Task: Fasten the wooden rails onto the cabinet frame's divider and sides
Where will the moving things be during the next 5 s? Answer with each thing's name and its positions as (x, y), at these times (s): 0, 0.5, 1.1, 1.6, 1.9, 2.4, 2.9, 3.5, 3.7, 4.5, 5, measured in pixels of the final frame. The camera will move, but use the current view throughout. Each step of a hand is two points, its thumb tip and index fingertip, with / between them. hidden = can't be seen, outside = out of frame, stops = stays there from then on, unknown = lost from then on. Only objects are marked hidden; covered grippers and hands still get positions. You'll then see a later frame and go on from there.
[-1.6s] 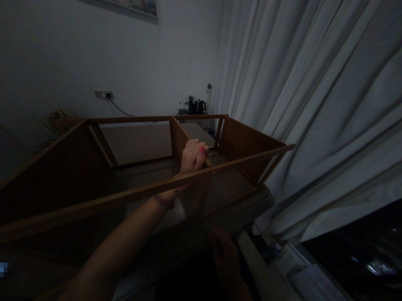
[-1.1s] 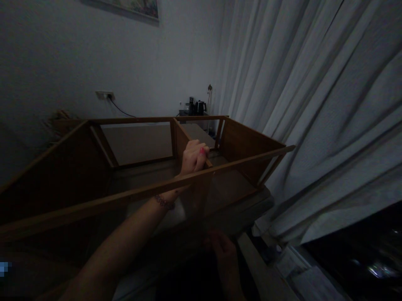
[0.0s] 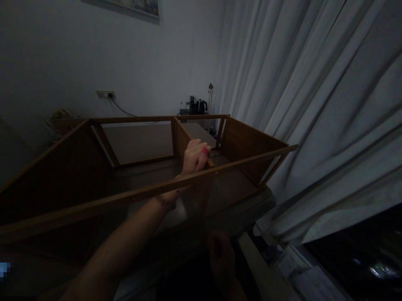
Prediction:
small metal hex key: (206, 232) hidden hidden (208, 228) (209, 229) (206, 231) (207, 229) (207, 227) (207, 227) (209, 225) (207, 230)
right hand: (213, 240)/(210, 235) (216, 235)/(211, 232) (210, 243)/(206, 237) (214, 240)/(206, 234) (216, 231)/(213, 225) (212, 234)/(209, 239) (208, 244)/(205, 238) (217, 231)/(213, 226) (210, 240)/(209, 233) (215, 231)/(215, 224) (210, 237)/(207, 237)

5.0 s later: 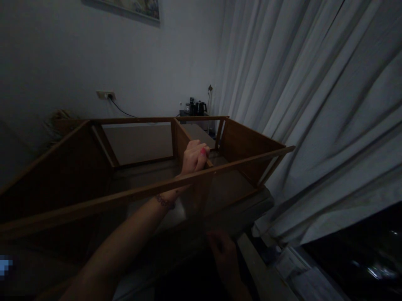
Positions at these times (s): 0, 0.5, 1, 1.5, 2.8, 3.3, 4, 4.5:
right hand: (209, 237)/(205, 237) (205, 240)/(201, 238) (216, 230)/(211, 225) (211, 238)/(206, 229) (216, 231)/(214, 221) (211, 237)/(207, 229) (211, 230)/(210, 222) (207, 240)/(204, 233)

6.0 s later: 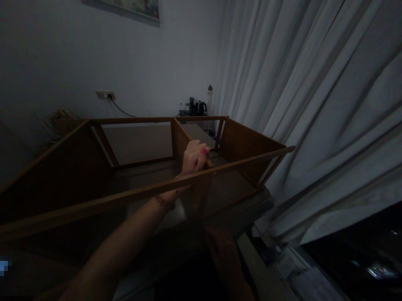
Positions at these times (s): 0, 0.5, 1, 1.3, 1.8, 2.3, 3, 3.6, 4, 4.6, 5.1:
right hand: (209, 239)/(204, 232) (210, 229)/(209, 225) (207, 241)/(203, 237) (213, 234)/(210, 228) (215, 234)/(212, 229) (213, 235)/(208, 227) (209, 236)/(200, 233) (211, 240)/(204, 230) (209, 239)/(210, 230) (212, 231)/(212, 230) (210, 232)/(209, 231)

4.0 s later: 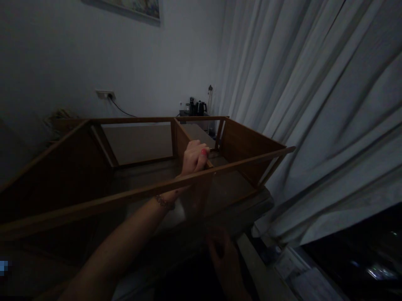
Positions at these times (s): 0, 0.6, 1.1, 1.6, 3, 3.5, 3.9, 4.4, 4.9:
right hand: (209, 239)/(210, 230) (212, 232)/(212, 230) (210, 233)/(208, 232) (208, 235)/(207, 230) (211, 231)/(209, 229) (207, 236)/(207, 230) (210, 234)/(210, 228) (212, 231)/(215, 225) (210, 234)/(209, 238)

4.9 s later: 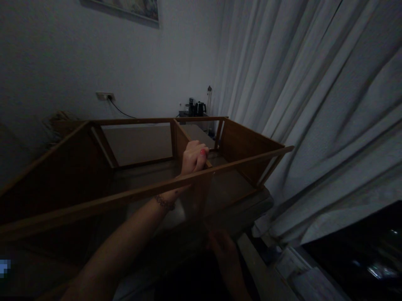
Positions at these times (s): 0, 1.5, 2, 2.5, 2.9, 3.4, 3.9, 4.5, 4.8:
right hand: (210, 234)/(210, 237) (213, 232)/(212, 228) (213, 235)/(215, 227) (219, 230)/(213, 233) (211, 243)/(203, 239) (218, 232)/(211, 233) (213, 236)/(210, 229) (215, 231)/(215, 232) (214, 234)/(211, 234)

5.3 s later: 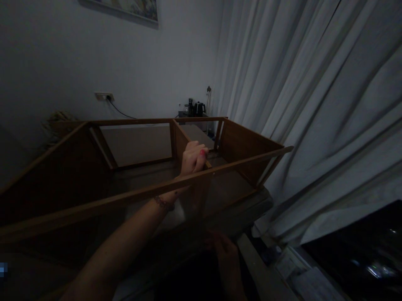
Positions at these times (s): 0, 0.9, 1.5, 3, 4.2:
right hand: (213, 232)/(206, 235) (206, 244)/(202, 235) (212, 238)/(212, 231) (213, 238)/(210, 244) (205, 247)/(202, 242)

